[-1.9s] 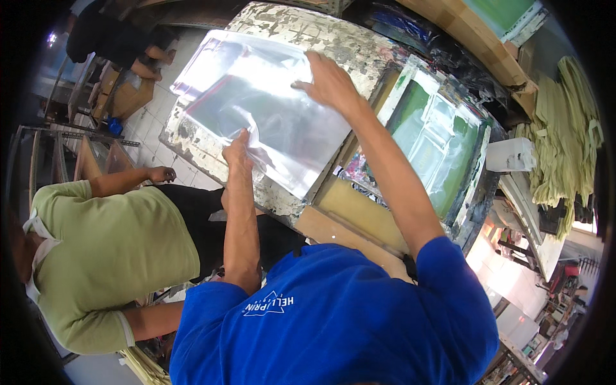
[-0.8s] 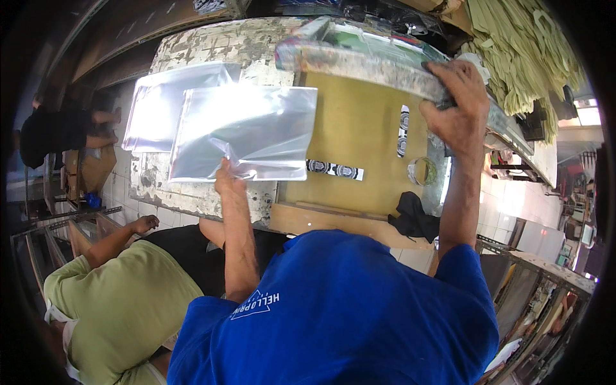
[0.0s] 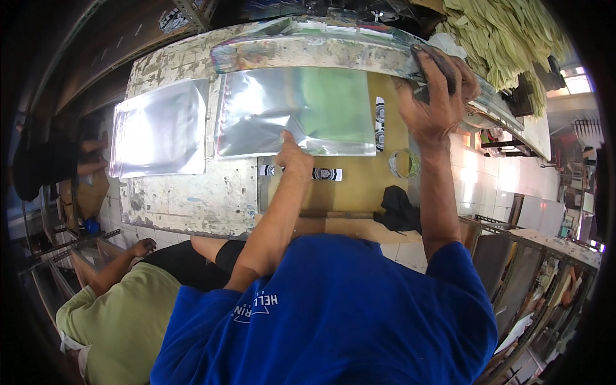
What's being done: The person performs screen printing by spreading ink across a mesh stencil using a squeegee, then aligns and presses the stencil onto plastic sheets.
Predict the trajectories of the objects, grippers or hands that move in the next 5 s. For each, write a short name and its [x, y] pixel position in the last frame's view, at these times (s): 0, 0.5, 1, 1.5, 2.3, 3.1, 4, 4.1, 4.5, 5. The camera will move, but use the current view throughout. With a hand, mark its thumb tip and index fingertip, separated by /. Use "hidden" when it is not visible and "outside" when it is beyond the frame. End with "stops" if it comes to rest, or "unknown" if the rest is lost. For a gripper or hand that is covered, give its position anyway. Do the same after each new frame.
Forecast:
clear plastic bag: [295, 113] [297, 120] [293, 133] [274, 143] [288, 140] [296, 127] [301, 115] [299, 117] [297, 119] [298, 112]
green mesh screen printing frame: [346, 46] [350, 51] [346, 74] [347, 85] [341, 84] [352, 73] [465, 58] stops
left hand: [283, 130]/[287, 143] [284, 132]/[289, 144] [289, 133]/[285, 145] [303, 143]/[293, 144] [291, 137]/[290, 143] [290, 131]/[295, 138] [282, 135]/[289, 135] [286, 132]/[291, 135] [230, 96]/[242, 49] [227, 150]/[219, 148]
right hand: [406, 78]/[414, 53] [405, 89]/[420, 90] [388, 117]/[403, 111] [375, 153]/[383, 142] [378, 110]/[366, 117] [364, 123]/[372, 106] [365, 144]/[366, 145] [366, 146]/[368, 146] [365, 144]/[367, 141] [366, 136]/[374, 132]

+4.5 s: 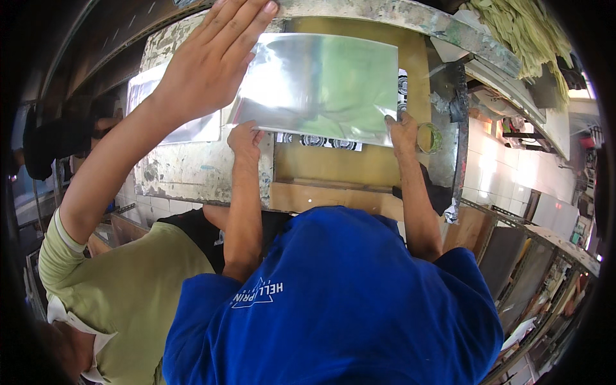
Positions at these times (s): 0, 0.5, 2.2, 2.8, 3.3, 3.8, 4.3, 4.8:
left hand: [246, 56]/[258, 10] [243, 118]/[235, 117] [236, 133]/[226, 127] [239, 133]/[229, 123] [255, 136]/[249, 124] [303, 149]/[297, 142] [306, 141]/[300, 135] [313, 138]/[313, 131]
right hand: [386, 117]/[388, 114] [387, 109]/[395, 106] [382, 132]/[392, 123] [384, 134]/[390, 125] [376, 145]/[380, 131] [357, 153]/[364, 148] [356, 149]/[359, 149] [360, 148]/[366, 149]

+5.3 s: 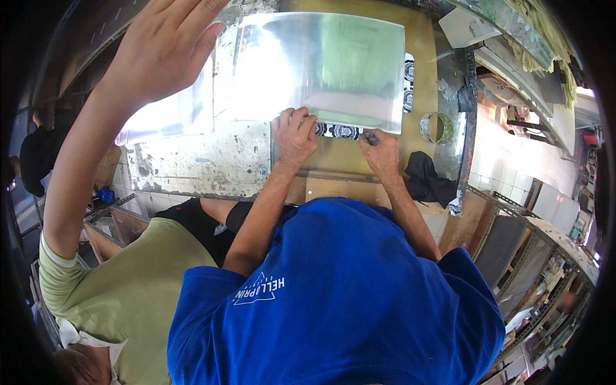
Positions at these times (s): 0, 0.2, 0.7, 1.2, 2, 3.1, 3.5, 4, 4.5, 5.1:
clear plastic bag: [319, 71] [318, 72] [319, 72] [319, 72] [318, 69] [325, 69] [256, 66] stops
green mesh screen printing frame: [502, 24] [502, 24] [502, 24] [502, 24] [502, 24] [502, 24] [502, 24] [502, 24] outside outside
roll of tape: [436, 127] [436, 127] [436, 127] [436, 127] [436, 127] [446, 125] [450, 130] [454, 134] [445, 133] [454, 145]
left hand: [312, 124]/[314, 118] [312, 124]/[314, 119] [298, 137]/[292, 131] [307, 141]/[309, 130] [315, 20]/[317, 10] [302, 21]/[296, 5] [296, 42]/[288, 23] [266, 55]/[241, 36] outside outside
right hand: [362, 136]/[367, 138] [360, 137]/[365, 138] [362, 138]/[367, 136] [356, 138]/[360, 136] [374, 147]/[383, 137] [440, 125]/[464, 106] [436, 102]/[451, 79] [412, 76]/[408, 60] [434, 139]/[459, 121] [463, 114]/[483, 105]

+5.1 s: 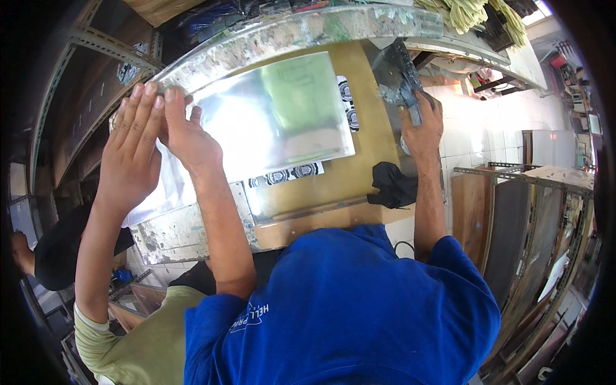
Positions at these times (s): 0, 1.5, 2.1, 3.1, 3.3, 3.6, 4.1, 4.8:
green mesh screen printing frame: [294, 34] [293, 93] [287, 95] [287, 95] [287, 95] [287, 95] [287, 95] [241, 49]
dark ink-stained squeegee: hidden [264, 27] [270, 113] [275, 155] [278, 146] [271, 92] [270, 115] [119, 112]
left hand: [165, 96]/[167, 90] [282, 183]/[247, 177] [284, 182]/[246, 174] [286, 179]/[252, 171] [285, 179]/[253, 172] [285, 180]/[253, 173] [282, 182]/[251, 173] [231, 175]/[222, 176]
right hand: [406, 110]/[420, 92] [286, 27]/[275, 11] [311, 109]/[300, 104] [318, 149]/[297, 122] [318, 144]/[296, 116] [310, 93]/[290, 69] [309, 111]/[294, 101] [234, 27]/[256, 8]

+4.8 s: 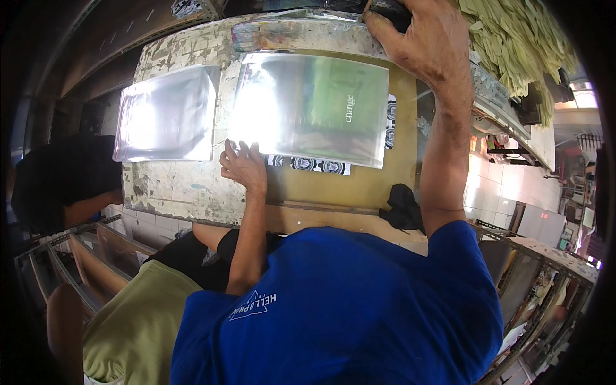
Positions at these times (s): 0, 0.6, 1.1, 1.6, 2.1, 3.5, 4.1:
green mesh screen printing frame: [351, 34] [354, 84] [348, 93] [348, 93] [348, 93] [367, 66] [353, 99]
dark ink-stained squeegee: [387, 12] [347, 111] [339, 138] [343, 74] [346, 25] [356, 21] [356, 21]
left hand: [254, 146]/[244, 143] [305, 149]/[264, 115] [305, 169]/[278, 148] [306, 171]/[278, 152] [304, 172]/[277, 151] [290, 99]/[267, 97] [295, 164]/[270, 151]
right hand: [377, 15]/[394, 12] [364, 117]/[368, 98] [347, 149]/[339, 119] [355, 91]/[348, 63] [352, 33]/[361, 10] [443, 139]/[445, 133] [391, 124]/[391, 116]

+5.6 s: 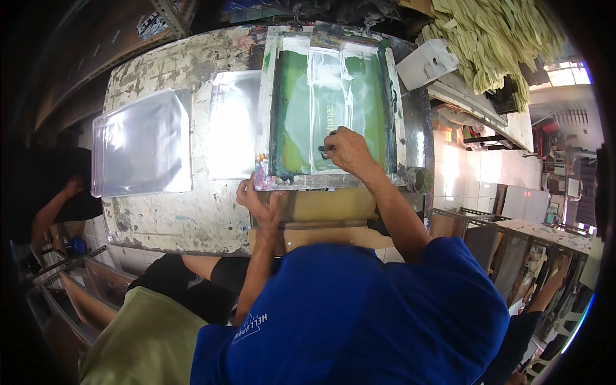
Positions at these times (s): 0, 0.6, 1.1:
small dark scraper: [326, 151] [331, 104] [332, 102]
right hand: [325, 143]/[328, 140] [327, 110]/[332, 106] [328, 109]/[331, 106]

